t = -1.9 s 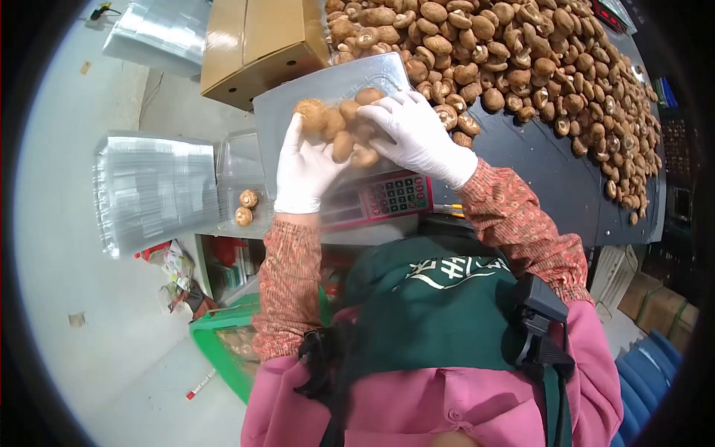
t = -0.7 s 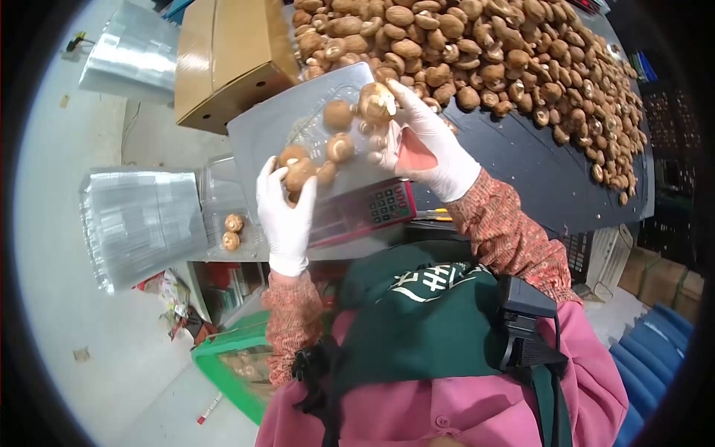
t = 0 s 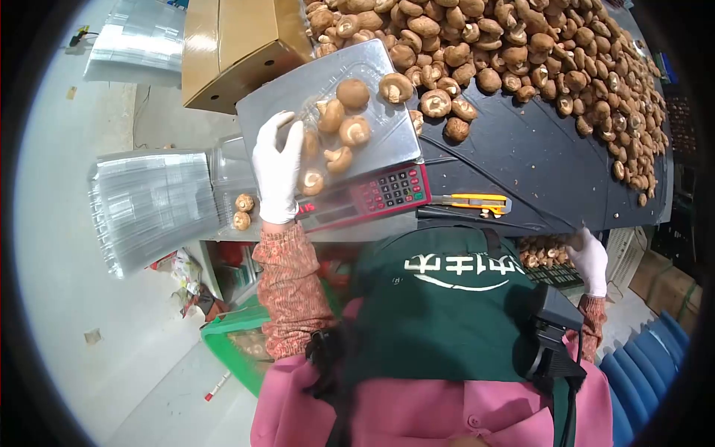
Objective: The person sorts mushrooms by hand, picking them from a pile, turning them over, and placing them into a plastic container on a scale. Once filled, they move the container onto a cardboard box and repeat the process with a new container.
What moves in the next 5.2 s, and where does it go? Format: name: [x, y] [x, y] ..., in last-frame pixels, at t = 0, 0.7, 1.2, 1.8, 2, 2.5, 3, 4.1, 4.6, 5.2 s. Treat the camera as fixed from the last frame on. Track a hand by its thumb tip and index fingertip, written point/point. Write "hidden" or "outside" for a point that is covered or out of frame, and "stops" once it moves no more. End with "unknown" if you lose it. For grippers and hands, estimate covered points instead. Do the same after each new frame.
mushroom with cracked cap: [328, 115] [326, 118] [320, 121] [312, 124] stops
brown mushroom with pale stem: hidden [503, 79] [503, 79] [498, 79] [510, 77] [488, 82] hidden hidden hidden hidden
round brown mushroom: hidden hidden hidden hidden hidden hidden [472, 126] hidden [472, 120] [435, 167]
left hand: [299, 128]/[290, 117] [321, 121]/[312, 103] [384, 154]/[359, 102] [376, 167]/[358, 105] [383, 169]/[362, 109] [370, 176]/[345, 121] [369, 170]/[351, 120] [374, 173]/[355, 120] [422, 180]/[403, 129] [401, 172]/[427, 160]
right hand: [570, 248]/[580, 235] [415, 93]/[423, 72] [396, 106]/[398, 87] [493, 83]/[506, 70] [533, 85]/[509, 68] [518, 93]/[486, 64] [572, 220]/[576, 203] [473, 132]/[471, 120] [500, 121]/[472, 115] [450, 181]/[436, 147]

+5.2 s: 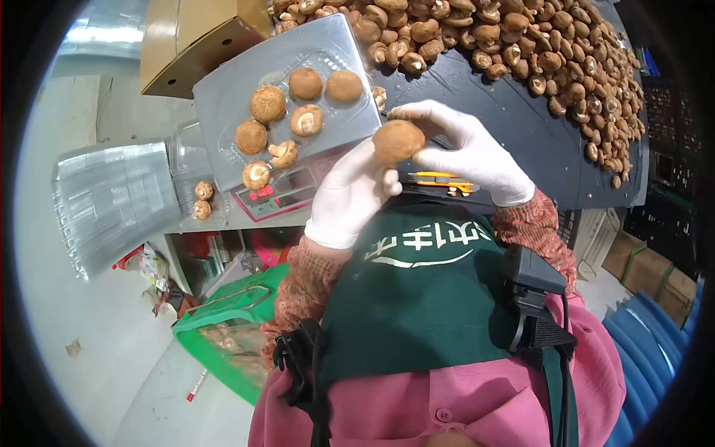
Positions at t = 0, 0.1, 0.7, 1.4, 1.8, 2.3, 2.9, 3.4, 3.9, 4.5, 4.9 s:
round brown mushroom: [398, 142] [396, 151] [312, 63] stops
large brown mushroom: hidden hidden hidden [424, 31] [434, 37] [377, 134] [365, 117] [331, 79] [298, 121] stops
small mushroom with pale stem: [306, 120] [306, 120] [306, 120] [306, 120] [306, 120] [306, 120] [306, 120] [283, 130] [259, 141] [266, 132] [266, 132]
left hand: [361, 147]/[389, 134] [365, 148]/[387, 133] [326, 186]/[316, 157] [253, 187]/[233, 165] [272, 177]/[249, 149] [342, 148]/[365, 125] [271, 182]/[285, 160] [308, 131]/[301, 118] [235, 148]/[230, 140] [182, 168]/[175, 159] [249, 156]/[236, 145]
right hand: [414, 154]/[399, 119] [408, 173]/[388, 126] [317, 83]/[313, 42] [415, 37]/[438, 11] [465, 31]/[432, 26] [438, 98]/[420, 102] [375, 140]/[364, 92] [332, 94]/[338, 51] [325, 131]/[308, 107] [424, 88]/[418, 65] [410, 93]/[401, 68]

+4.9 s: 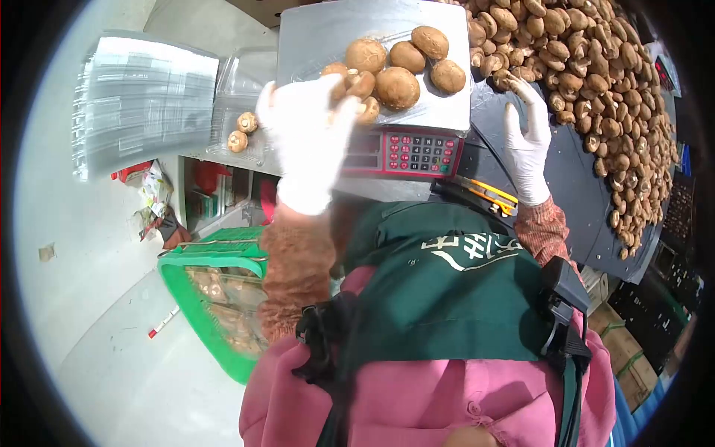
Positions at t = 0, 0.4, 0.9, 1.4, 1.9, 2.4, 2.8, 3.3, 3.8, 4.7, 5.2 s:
clear plastic container: [385, 80] [385, 80] [385, 80] [385, 80] [385, 80] [385, 80] [385, 80] [385, 80] [385, 80] [366, 47] outside
mushroom with cracked cap: [365, 56] [365, 56] [365, 56] [365, 56] [365, 56] [365, 56] [365, 56] [365, 56] [365, 56] [355, 14] outside
round brown mushroom: [429, 42] [429, 42] [429, 42] [429, 42] [429, 42] [429, 42] [429, 42] [429, 42] [429, 42] [428, 8] outside
large brown mushroom: [397, 88] [397, 88] [397, 88] [397, 88] [397, 88] [397, 88] [397, 88] [397, 88] [397, 88] [384, 45] outside
small mushroom with pale stem: [359, 85] [359, 85] [359, 85] [359, 85] [359, 85] [359, 85] [359, 85] [359, 85] [359, 85] [344, 43] outside
brown mushroom with white stem: hidden hidden [543, 97] [518, 85] [463, 122] [288, 95] [273, 90] [310, 81] [313, 82] [287, 45] outside
left hand: [344, 99]/[336, 82] [351, 97]/[343, 81] [360, 98]/[352, 76] [372, 105]/[359, 71] [456, 137]/[457, 93] [282, 113]/[270, 76] [246, 112]/[263, 82] [318, 97]/[296, 79] [261, 102]/[250, 87] [275, 72]/[280, 72] outside
right hand: [509, 108]/[513, 84] [521, 117]/[527, 95] [539, 102]/[543, 92] [513, 102]/[524, 81] [495, 163]/[533, 98] [501, 152]/[516, 99] [499, 148]/[511, 99] [501, 145]/[512, 102] [505, 134]/[510, 100] [471, 39]/[473, 43] outside

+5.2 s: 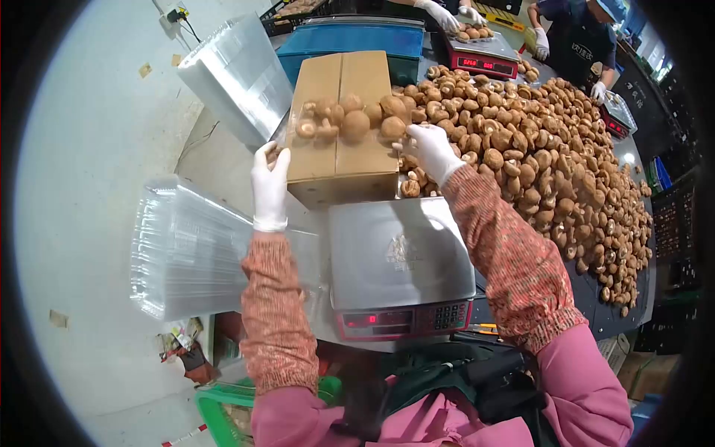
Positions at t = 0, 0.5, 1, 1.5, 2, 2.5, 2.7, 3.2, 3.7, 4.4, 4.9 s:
clear plastic container: [349, 118] [348, 86] stops
clear plastic container: hidden hidden [158, 203] [425, 260] stops
round brown mushroom: [393, 106] [383, 79] [383, 79] [383, 79] [383, 79] [383, 79] hidden hidden hidden hidden hidden
large brown mushroom: [355, 125] [360, 94] hidden hidden hidden hidden hidden hidden hidden hidden hidden
mushroom with mottled cap: hidden hidden hidden [558, 250] [525, 242] [554, 276] [548, 282] [313, 292] [275, 290] stops
left hand: [286, 151]/[278, 143] [168, 284]/[156, 276] [181, 280]/[181, 290] [416, 304]/[420, 281] [511, 313]/[511, 296] [556, 284]/[545, 268] [553, 294]/[540, 267] [319, 299]/[295, 282] [279, 294]/[261, 285] [291, 282]/[276, 268] [522, 292]/[530, 274]
right hand: [410, 127]/[404, 131] [458, 218]/[450, 215] [565, 295]/[556, 290] [541, 271]/[534, 269] [530, 250]/[518, 248] [550, 291]/[552, 276] [546, 297]/[556, 280] [542, 291]/[542, 278] [540, 290]/[540, 278] [545, 269]/[548, 261] [556, 259]/[557, 243]

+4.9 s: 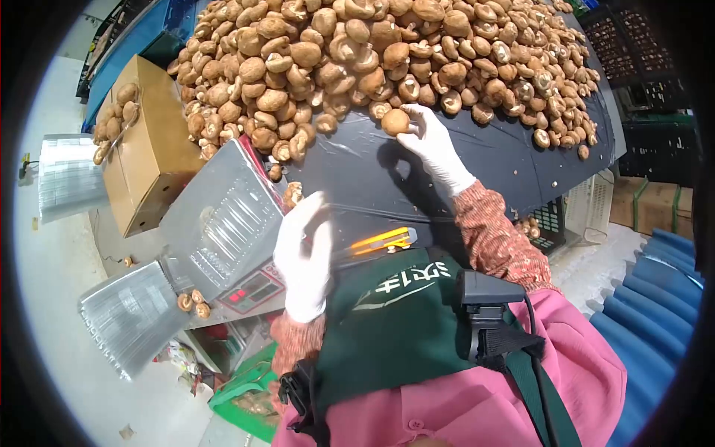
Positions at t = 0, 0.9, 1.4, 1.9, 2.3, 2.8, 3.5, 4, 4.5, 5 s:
mushroom with thick white stem: hidden [456, 73] [465, 109] hidden hidden hidden hidden hidden hidden hidden
round brown mushroom: hidden hidden hidden [524, 104] [497, 97] [478, 141] [428, 167] [419, 169] [409, 180] [414, 181]
dark brown mushroom: hidden hidden hidden hidden hidden [506, 113] [483, 114] [543, 196] hidden hidden
light brown mushroom: hidden hidden hidden hidden hidden hidden hidden [505, 95] [476, 97] [467, 123]
left hand: [321, 226]/[316, 199] [403, 210]/[405, 200] [404, 201]/[405, 190] [418, 206]/[420, 198] [403, 212]/[404, 204] [446, 183]/[434, 157] [426, 174]/[419, 149] [416, 177]/[412, 153] [405, 187]/[402, 163] [410, 186]/[407, 161]
right hand: [400, 135]/[401, 110] [450, 87]/[474, 77] [472, 128]/[468, 98] [517, 150]/[527, 135] [493, 110]/[502, 90] [482, 161]/[483, 127] [476, 121]/[497, 112] [540, 207]/[551, 186] [452, 111]/[459, 103] [479, 126]/[462, 120]

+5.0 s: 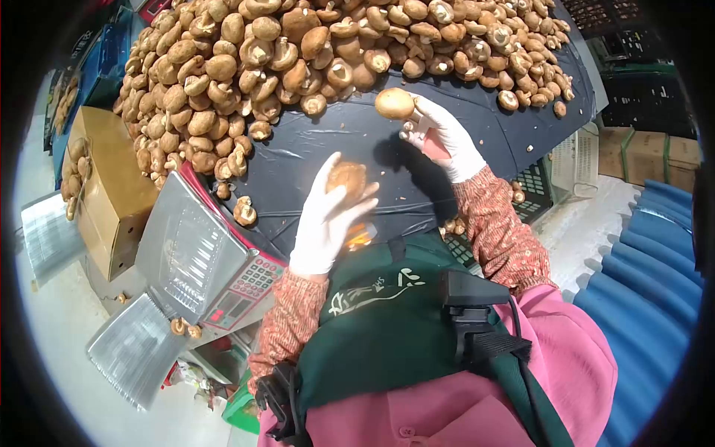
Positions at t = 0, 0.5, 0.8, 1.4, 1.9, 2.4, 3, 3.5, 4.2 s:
round brown mushroom: [346, 182] [340, 186] [335, 184] [351, 193] [337, 201] [343, 195] [318, 200] [325, 214] [185, 256]
light brown mushroom: [394, 104] [326, 208] [321, 207] [339, 224] [322, 233] [326, 221] [303, 228] [307, 247] [169, 277]
brown mushroom with pale stem: hidden [416, 68] [419, 67] [390, 115] [372, 151] hidden hidden hidden hidden
large oval brown mushroom: hidden hidden hidden hidden hidden hidden [311, 52] [289, 136] [185, 256]
left hand: [341, 189]/[341, 158] [315, 187]/[330, 165] [312, 186]/[325, 162] [326, 190]/[344, 166] [319, 197]/[333, 172] [325, 192]/[341, 172] [301, 198]/[316, 176] [308, 208]/[324, 182] [192, 258]/[178, 247]
right hand: [420, 102]/[402, 97] [400, 70]/[424, 71] [411, 70]/[425, 71] [415, 116]/[381, 106] [390, 143]/[366, 141] [417, 134]/[420, 102] [349, 32]/[320, 46] [318, 142]/[313, 97] [217, 245]/[190, 225]

